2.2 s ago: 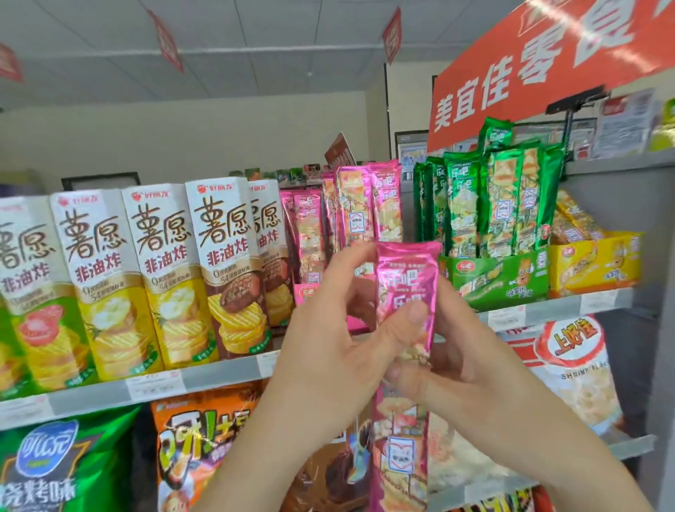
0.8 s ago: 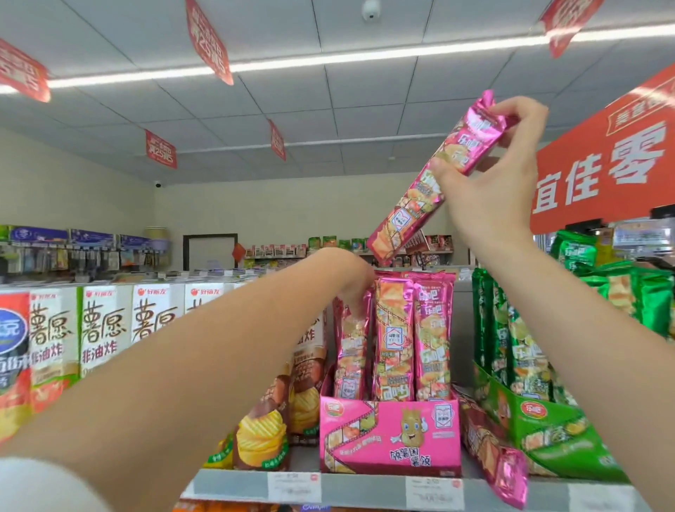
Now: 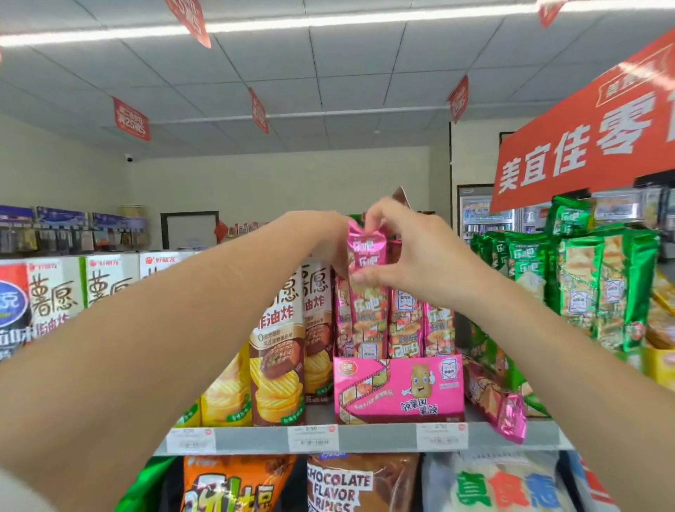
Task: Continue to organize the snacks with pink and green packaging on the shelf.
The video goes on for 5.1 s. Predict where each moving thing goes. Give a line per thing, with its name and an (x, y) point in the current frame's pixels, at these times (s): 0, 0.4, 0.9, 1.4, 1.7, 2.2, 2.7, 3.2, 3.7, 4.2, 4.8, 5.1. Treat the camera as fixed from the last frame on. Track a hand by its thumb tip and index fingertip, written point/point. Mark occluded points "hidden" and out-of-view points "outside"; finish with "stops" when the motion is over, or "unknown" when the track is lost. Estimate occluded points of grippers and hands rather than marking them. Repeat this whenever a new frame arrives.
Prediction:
pink snack packet: (368, 296) (375, 314) (349, 322) stops
pink snack packet: hidden hidden (335, 149) (256, 189) (267, 226) (341, 315) (372, 371) (354, 442) outside outside (327, 448) (341, 450)
left hand: (348, 267)/(350, 262) (356, 269)/(347, 256) (310, 99)/(305, 78) (213, 163)/(186, 135) (191, 217)/(166, 208) (276, 400)/(255, 339) (305, 502)/(317, 410) outside/(344, 472) (331, 480)/(321, 432) (306, 395)/(311, 382) (200, 392)/(229, 376) (232, 428)/(247, 421)
right hand: (348, 279)/(365, 239) (361, 273)/(364, 247) (354, 262)/(355, 231) (349, 251)/(354, 227) (356, 248)/(353, 206) (445, 243)/(469, 234) (372, 361)/(435, 280) (342, 448)/(387, 362) (321, 503)/(353, 404) outside/(321, 445) (429, 482)/(424, 423) (460, 439)/(437, 411)

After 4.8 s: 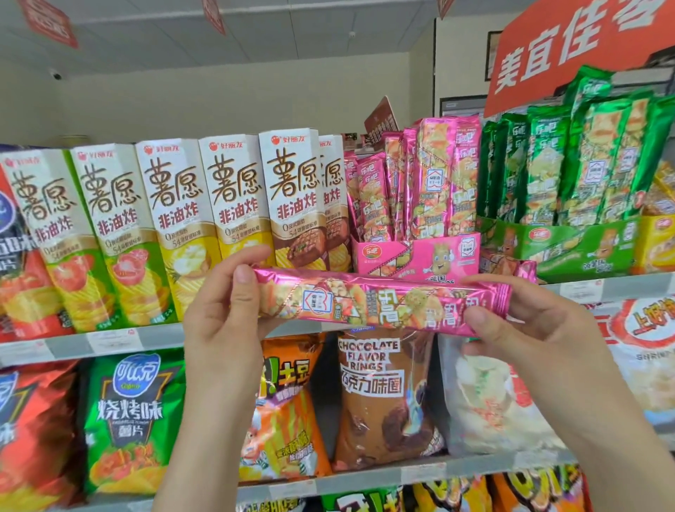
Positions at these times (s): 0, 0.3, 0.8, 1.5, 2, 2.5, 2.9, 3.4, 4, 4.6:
pink snack packet: (380, 302) (393, 302) (409, 319) (386, 349) (394, 329) (373, 286) (402, 274) (405, 132) (397, 167) (379, 190)
left hand: (246, 266)/(271, 252) (281, 298)/(296, 291) (380, 349)/(397, 289) (390, 300)/(369, 240) (347, 226)/(343, 213) (294, 188)/(287, 189) (327, 216)/(329, 214) (364, 29)/(356, 3) (393, 93)/(386, 84) (360, 125)/(371, 134)
right hand: (476, 317)/(466, 276) (509, 275)/(482, 261) (485, 264)/(435, 274) (403, 314)/(382, 272) (404, 362)/(380, 327) (438, 384)/(421, 321) (535, 301)/(484, 354) (421, 277)/(414, 234) (408, 116)/(411, 61) (393, 148)/(394, 140)

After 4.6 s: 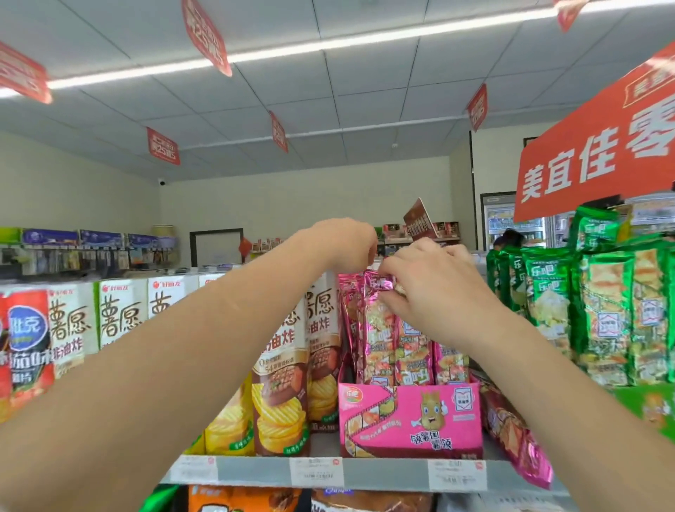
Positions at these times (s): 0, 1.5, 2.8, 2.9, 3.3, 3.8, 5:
pink snack packet: hidden (346, 228) (301, 367) (314, 377) (351, 389) (388, 408) (363, 468)
left hand: (355, 254)/(370, 260) (320, 205)/(340, 164) (204, 352)/(208, 325) (218, 346)/(232, 343) (238, 374)/(249, 368) (325, 439)/(321, 373) (360, 471)/(369, 417)
right hand: (376, 285)/(381, 275) (350, 289)/(360, 265) (374, 368)/(376, 339) (382, 380)/(392, 346) (420, 412)/(429, 356) (459, 403)/(450, 393) outside/(368, 426)

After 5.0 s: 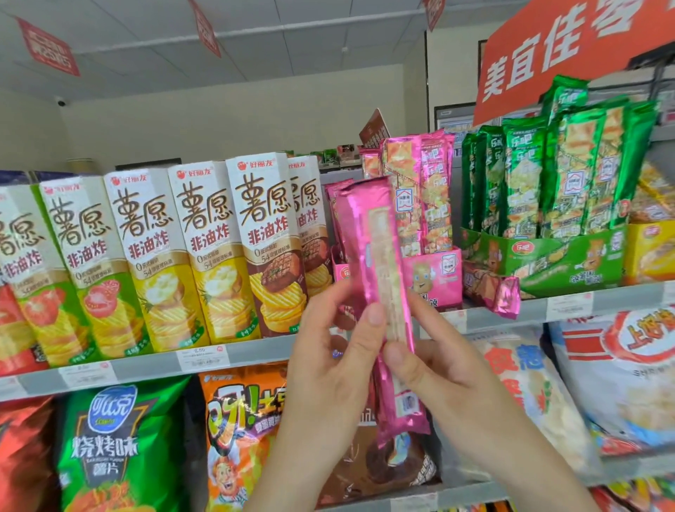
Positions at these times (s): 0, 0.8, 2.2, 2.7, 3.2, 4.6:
pink snack packet: (384, 308) (411, 318) (467, 257) (446, 213) (427, 174) (361, 200)
left hand: (384, 308)/(380, 274) (299, 312)/(296, 290) (355, 166)/(353, 160) unknown
right hand: (387, 348)/(384, 277) (492, 319)/(483, 274) (462, 228)/(516, 178) unknown

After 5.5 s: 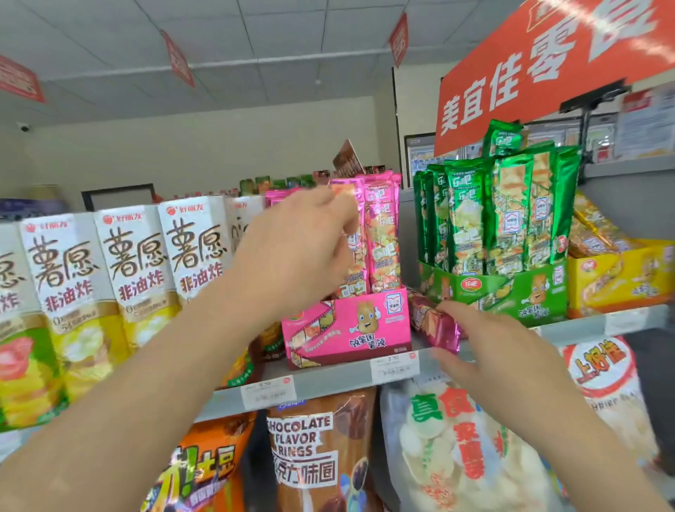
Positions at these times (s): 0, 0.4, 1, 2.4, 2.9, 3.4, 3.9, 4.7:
pink snack packet: (433, 322) (467, 247) (329, 139) (291, 212) (306, 252) stops
green snack packet: (503, 139) (503, 139) (503, 139) (503, 139) (503, 139) (503, 139) (503, 139) (489, 145)
left hand: (345, 233)/(350, 225) (350, 314)/(360, 282) (283, 247)/(290, 188) (318, 253)/(283, 181) (385, 187)/(319, 200) (381, 196)/(354, 171) (407, 180)/(373, 179) (499, 193)/(493, 160)
right hand: (427, 345)/(432, 303) (512, 162)/(506, 128) (360, 43)/(340, 2) (348, 232)/(363, 196) (361, 239)/(371, 198) (373, 236)/(368, 215) (414, 212)/(422, 170) (486, 153)/(488, 148)

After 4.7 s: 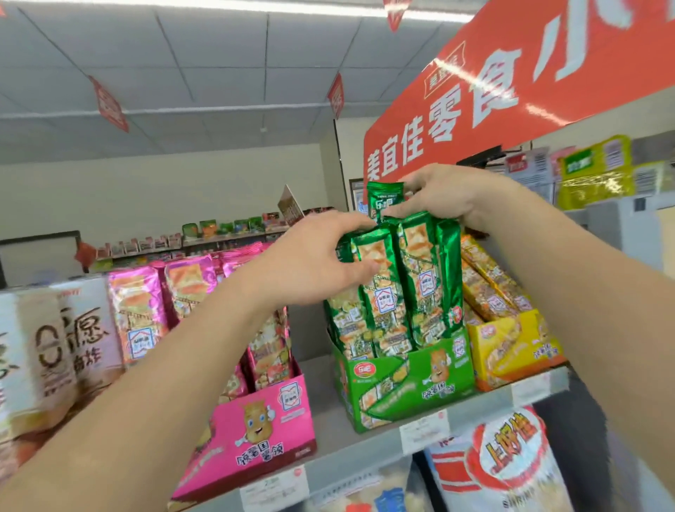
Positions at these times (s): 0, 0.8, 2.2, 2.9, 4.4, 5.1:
green snack packet: (386, 206) (519, 271) (436, 213) (406, 266) (373, 277) (400, 269)
green display box of snacks: (408, 382) (452, 370) (430, 371) (410, 372) (398, 374) (388, 375)
left hand: (384, 264)/(380, 226) (451, 194)/(416, 207) (411, 220)/(355, 230) (366, 243)/(369, 242) (386, 293)/(400, 220) (389, 276)/(390, 220)
right hand: (378, 217)/(382, 211) (436, 239)/(431, 203) (442, 153)/(438, 150) (382, 226)/(398, 233) (385, 243)/(376, 231) (405, 357)/(420, 327)

